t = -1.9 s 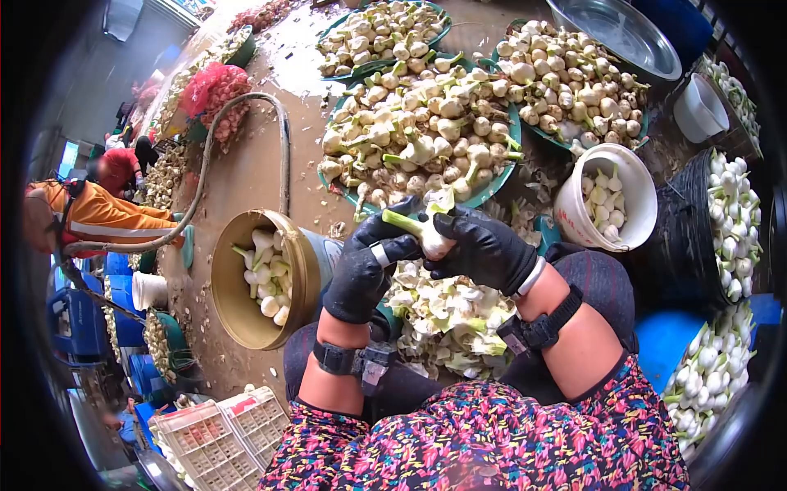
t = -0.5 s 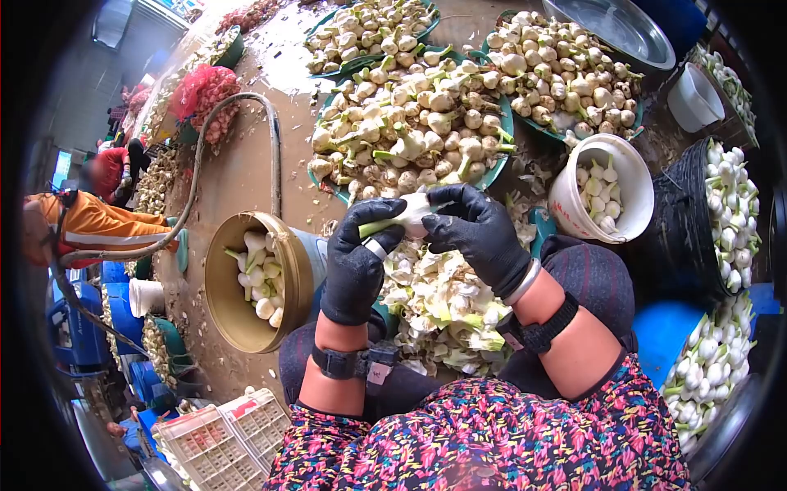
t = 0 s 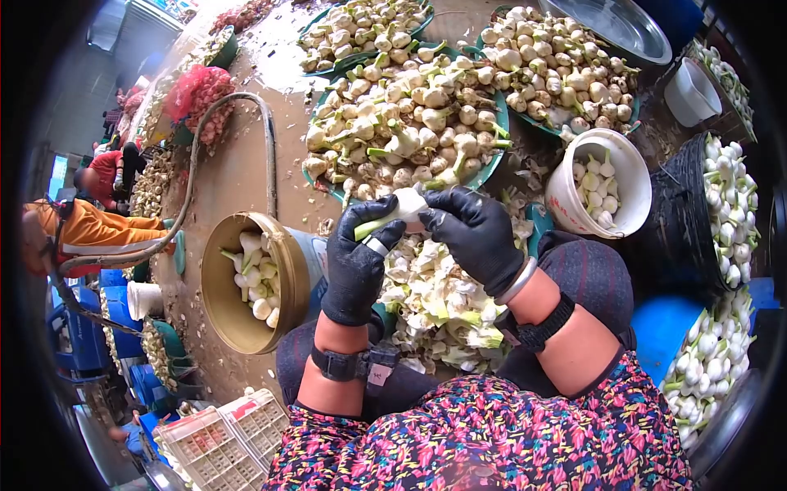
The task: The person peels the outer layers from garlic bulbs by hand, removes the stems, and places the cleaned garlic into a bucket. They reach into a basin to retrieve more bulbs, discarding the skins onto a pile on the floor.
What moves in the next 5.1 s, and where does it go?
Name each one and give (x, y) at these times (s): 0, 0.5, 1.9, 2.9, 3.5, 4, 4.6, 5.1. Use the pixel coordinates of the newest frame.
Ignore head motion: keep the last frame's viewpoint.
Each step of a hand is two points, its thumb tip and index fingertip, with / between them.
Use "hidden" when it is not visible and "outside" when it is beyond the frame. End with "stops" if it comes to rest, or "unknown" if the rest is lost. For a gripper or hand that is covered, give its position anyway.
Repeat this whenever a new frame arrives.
white garlic bulb with green stem: (409, 209) (408, 219) (415, 212) (417, 217) (388, 220) hidden hidden hidden
white garlic bulb with green stem: hidden hidden (449, 179) (449, 179) (449, 179) (449, 179) (453, 172) (410, 215)
left hand: (397, 227)/(390, 208) (395, 237)/(384, 208) (404, 225)/(398, 211) (404, 236)/(393, 200) (362, 229)/(348, 192) (400, 195)/(405, 185) (420, 178)/(426, 161) (375, 218)/(380, 212)
right hand: (427, 218)/(429, 206) (435, 210)/(430, 207) (437, 228)/(443, 227) (425, 223)/(432, 225) (430, 252)/(431, 250) (447, 261)/(439, 255) (456, 204)/(461, 145) (401, 243)/(402, 186)

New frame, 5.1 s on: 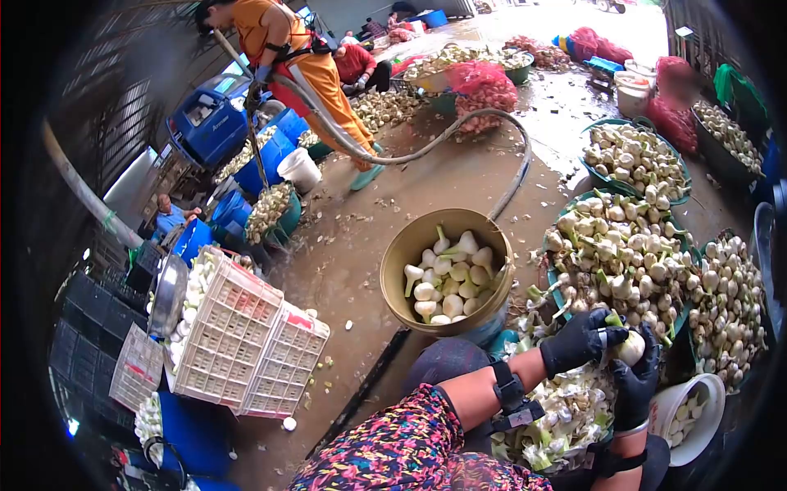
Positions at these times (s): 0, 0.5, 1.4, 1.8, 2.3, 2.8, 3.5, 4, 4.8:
white garlic bulb with green stem: (628, 347) (628, 346) (633, 366) (625, 357) (616, 324) (584, 289) (507, 254) hidden hidden
left hand: (622, 335)/(621, 332) (615, 330)/(620, 326) (614, 330)/(625, 306) (619, 352)/(628, 334) (600, 314)/(605, 312) (565, 275)/(571, 262) (496, 248)/(497, 237) (602, 336)/(605, 329) (623, 332)/(627, 329)
right hand: (621, 360)/(640, 328) (630, 353)/(642, 322) (615, 375)/(648, 344) (635, 359)/(630, 327) (588, 390)/(589, 384) (632, 379)/(633, 374) (592, 410)/(586, 403) (599, 401)/(595, 388) (627, 366)/(651, 333)

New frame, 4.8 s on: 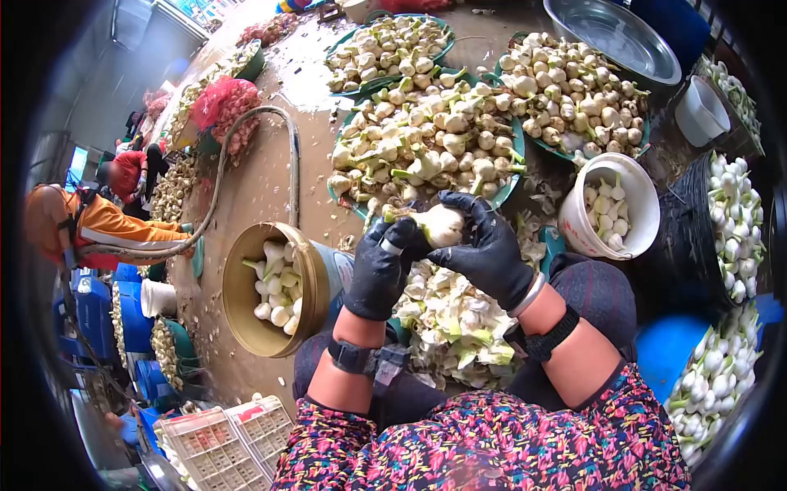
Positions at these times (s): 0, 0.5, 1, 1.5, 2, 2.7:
white garlic bulb with thick green stem: (441, 226) (454, 218) (455, 232) (465, 231) (453, 231) (455, 218)
left hand: (404, 226)/(416, 215) (426, 233)/(428, 223) (422, 242)/(430, 230) (406, 229)/(411, 223) (426, 224)/(428, 199) (420, 230)/(424, 209)
right hand: (434, 254)/(440, 200) (446, 242)/(457, 195) (460, 223)/(453, 210) (483, 201)/(453, 212) (460, 214)/(449, 199) (445, 229)/(454, 190)

